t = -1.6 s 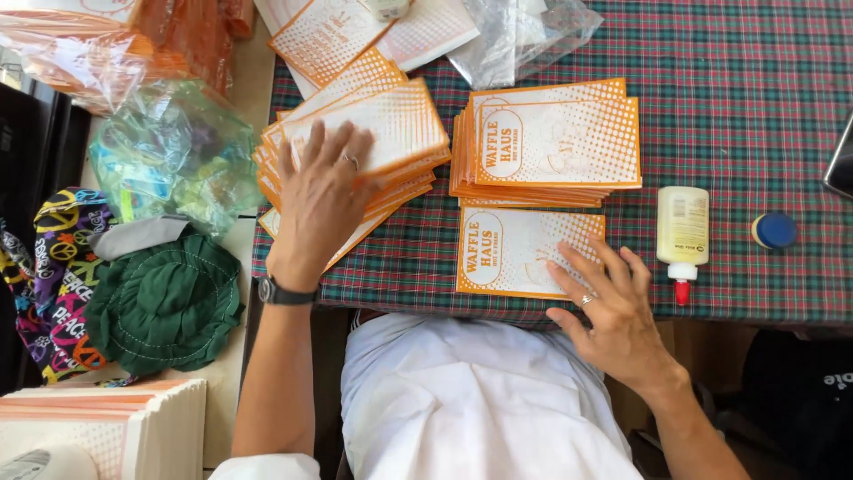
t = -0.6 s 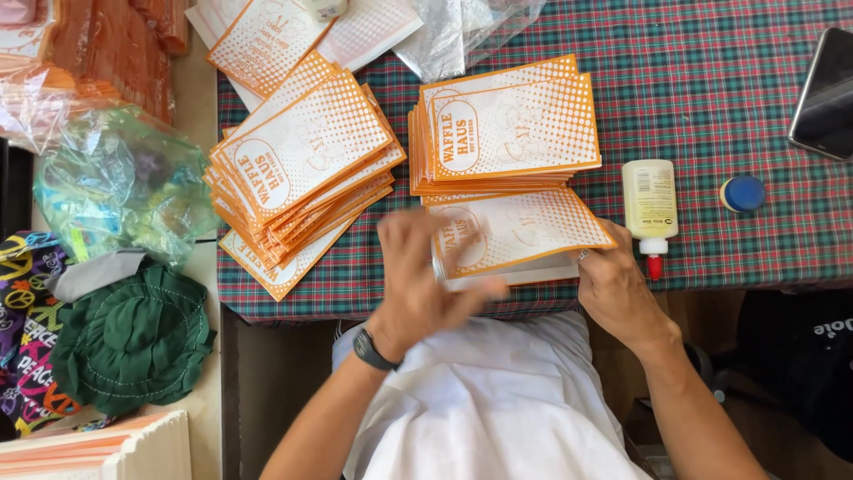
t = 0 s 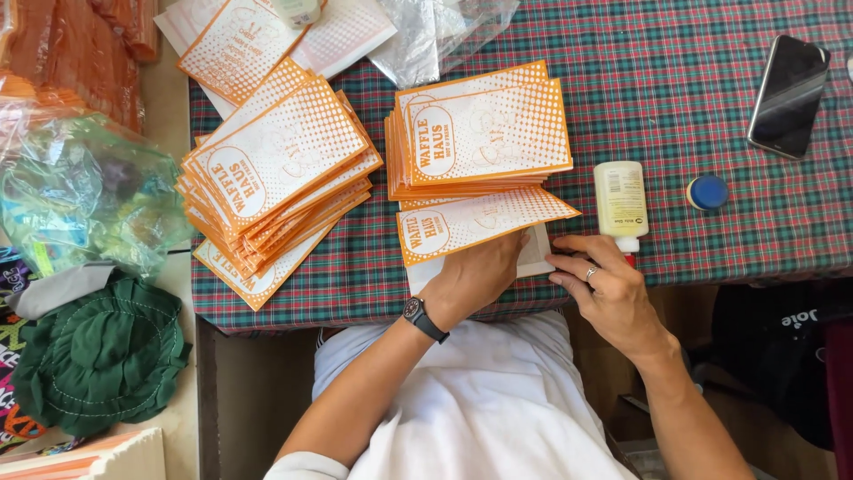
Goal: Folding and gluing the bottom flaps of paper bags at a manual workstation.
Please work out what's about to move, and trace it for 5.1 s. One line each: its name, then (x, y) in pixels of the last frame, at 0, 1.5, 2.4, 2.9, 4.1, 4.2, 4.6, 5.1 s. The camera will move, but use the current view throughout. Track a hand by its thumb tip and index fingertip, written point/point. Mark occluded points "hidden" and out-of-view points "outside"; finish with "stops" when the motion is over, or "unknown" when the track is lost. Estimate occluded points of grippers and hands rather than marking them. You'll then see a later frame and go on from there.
glue bottle with red nozzle: (621, 205) (621, 205) (621, 205) (620, 193) (608, 226) (613, 239) (654, 256) (620, 262)
left hand: (519, 231)/(517, 227) (529, 284)/(523, 205) (529, 300)/(526, 186) (532, 267)/(500, 245) (527, 311)/(516, 189) (525, 307)/(497, 246) (527, 283)/(500, 240) (511, 277)/(499, 239)
right hand: (551, 273)/(545, 259) (550, 224)/(553, 212) (545, 276)/(558, 249) (613, 201)/(662, 166) (585, 238)/(623, 215) (596, 256)/(623, 233) (645, 272)/(680, 241) (607, 275)/(634, 253)

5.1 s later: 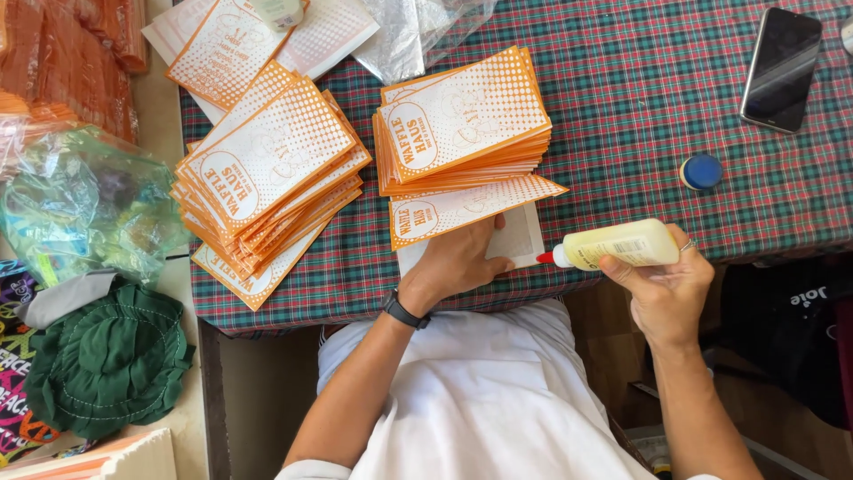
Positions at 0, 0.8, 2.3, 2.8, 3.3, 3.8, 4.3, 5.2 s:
glue bottle with red nozzle: (616, 247) (591, 267) (604, 215) (608, 208) stops
left hand: (509, 268)/(495, 230) (499, 268)/(511, 207) (500, 335)/(501, 333) (438, 280)/(444, 272) (434, 279)/(441, 273) (432, 282)/(438, 276) (488, 251)/(498, 216) (480, 273)/(401, 197)
right hand: (604, 260)/(630, 238) (588, 277)/(619, 258) (614, 198)/(636, 162) (539, 258)/(527, 259) (537, 262)/(528, 262) (530, 264)/(520, 209) (541, 264)/(519, 194) (558, 263)/(530, 215)

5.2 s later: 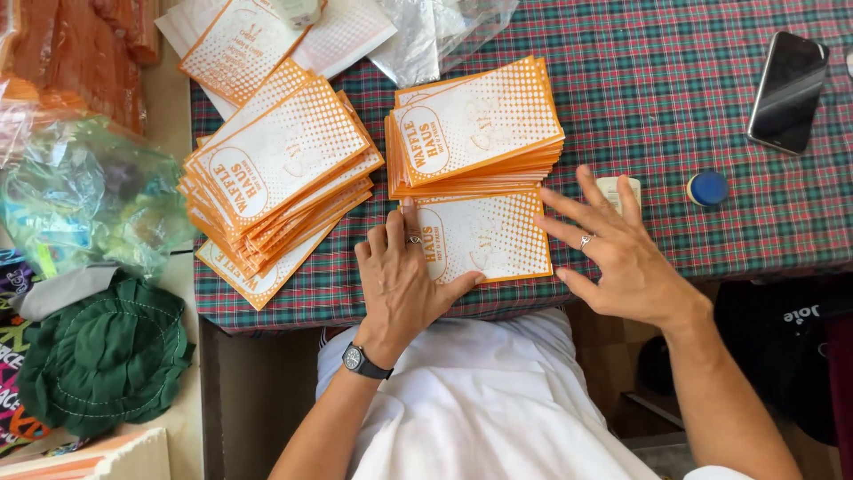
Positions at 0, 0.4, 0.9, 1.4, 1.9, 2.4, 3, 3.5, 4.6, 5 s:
orange and white Waffle Haus paper bag: (477, 236) (475, 243) (406, 280) (255, 155) stops
orange and white Waffle Haus paper bag: (477, 121) (477, 121) (477, 121) (466, 197) (466, 244) (459, 234) (460, 219) (458, 201) (461, 240) (498, 207)
left hand: (485, 278)/(408, 198) (497, 321)/(459, 226) (335, 287)/(348, 293) (344, 192)/(331, 177) (459, 235)/(451, 230) (547, 329)/(536, 300) (507, 225)/(511, 211) (518, 287)/(513, 199) (435, 291)/(441, 262) (417, 260)/(443, 241)
right hand: (563, 270)/(538, 221) (525, 309)/(525, 265) (590, 202)/(595, 202) (508, 230)/(499, 226) (577, 249)/(553, 248) (550, 234)/(502, 213) (530, 281)/(528, 277) (550, 266)/(537, 263) (517, 233)/(500, 234) (580, 240)/(586, 219)

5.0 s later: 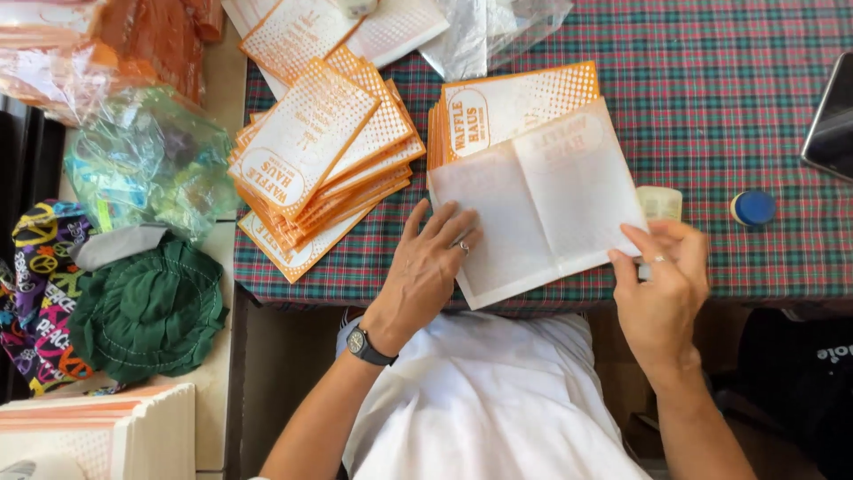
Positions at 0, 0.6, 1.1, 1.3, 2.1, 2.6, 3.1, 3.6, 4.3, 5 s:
left hand: (450, 251)/(477, 235) (462, 266)/(483, 259) (454, 291)/(443, 288) (447, 287)/(435, 293) (446, 288)/(435, 291) (449, 286)/(471, 290) (447, 294)/(442, 296) (468, 279)/(436, 283) (447, 278)/(435, 279) (483, 284)/(472, 281)
right hand: (616, 247)/(626, 226) (499, 290)/(492, 274) (486, 288)/(490, 286) (481, 285)/(483, 283) (482, 283)/(483, 276) (493, 279)/(496, 262) (516, 277)/(508, 260) (531, 273)/(523, 253) (519, 278)/(518, 253) (517, 278)/(517, 250)

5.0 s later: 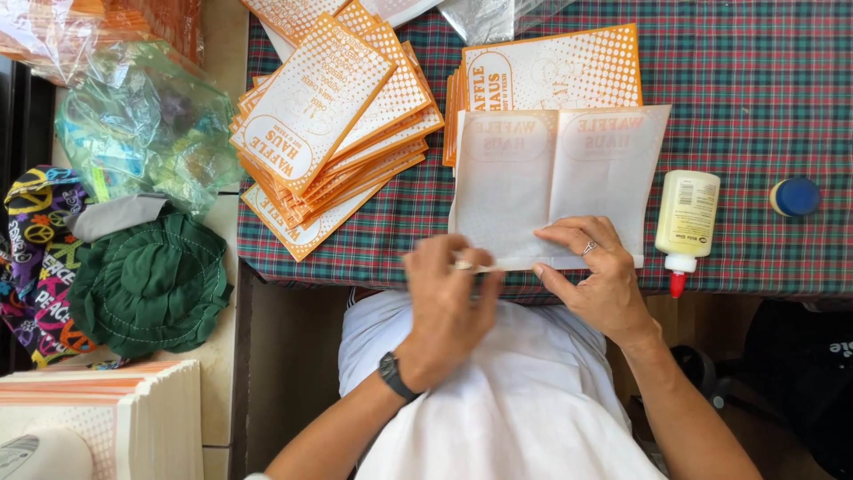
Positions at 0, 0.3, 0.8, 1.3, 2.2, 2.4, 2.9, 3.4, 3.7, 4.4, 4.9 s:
orange and white Waffle Haus paper bag: (552, 188) (552, 188) (555, 187) (556, 190) (555, 191) (549, 194) (523, 178) stops
left hand: (500, 270)/(489, 267) (508, 261)/(492, 256) (447, 264)/(449, 257) (437, 272)/(475, 257) (444, 244)/(476, 231) (485, 229)/(513, 233) (514, 232)/(531, 235) (551, 303)/(560, 247) (562, 278)/(552, 267) (558, 258)/(545, 255) (557, 258)/(545, 257)
right hand: (535, 264)/(537, 235) (538, 265)/(540, 236) (560, 255)/(545, 236) (605, 258)/(595, 232) (628, 218)/(653, 180) (647, 206)/(665, 143) (637, 104)/(596, 77) (585, 284)/(584, 264) (595, 275)/(589, 275) (594, 263)/(593, 249) (593, 263)/(593, 253)

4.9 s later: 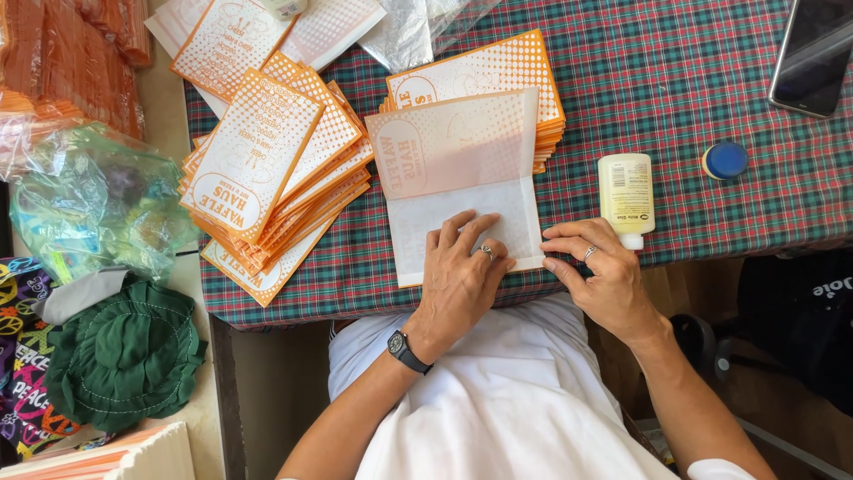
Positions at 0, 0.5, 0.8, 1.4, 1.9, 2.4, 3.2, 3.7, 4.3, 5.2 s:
glue bottle with red nozzle: (626, 201) (626, 201) (626, 201) (626, 201) (626, 201) (626, 201) (626, 201) (626, 201) (609, 203) (594, 179)
left hand: (511, 258)/(499, 258) (510, 258)/(498, 257) (417, 275)/(414, 259) (401, 267)/(403, 253) (403, 272)/(405, 253) (403, 278)/(404, 252) (406, 286)/(407, 253) (472, 268)/(493, 246) (522, 269)/(499, 215) (522, 297)/(501, 219)
right hand: (544, 257)/(541, 247) (539, 292)/(517, 275) (529, 296)/(520, 271) (518, 296)/(506, 268) (427, 322)/(411, 291) (428, 314)/(405, 289) (525, 304)/(517, 271) (516, 304)/(512, 270) (597, 212)/(640, 171) (588, 183)/(625, 163)

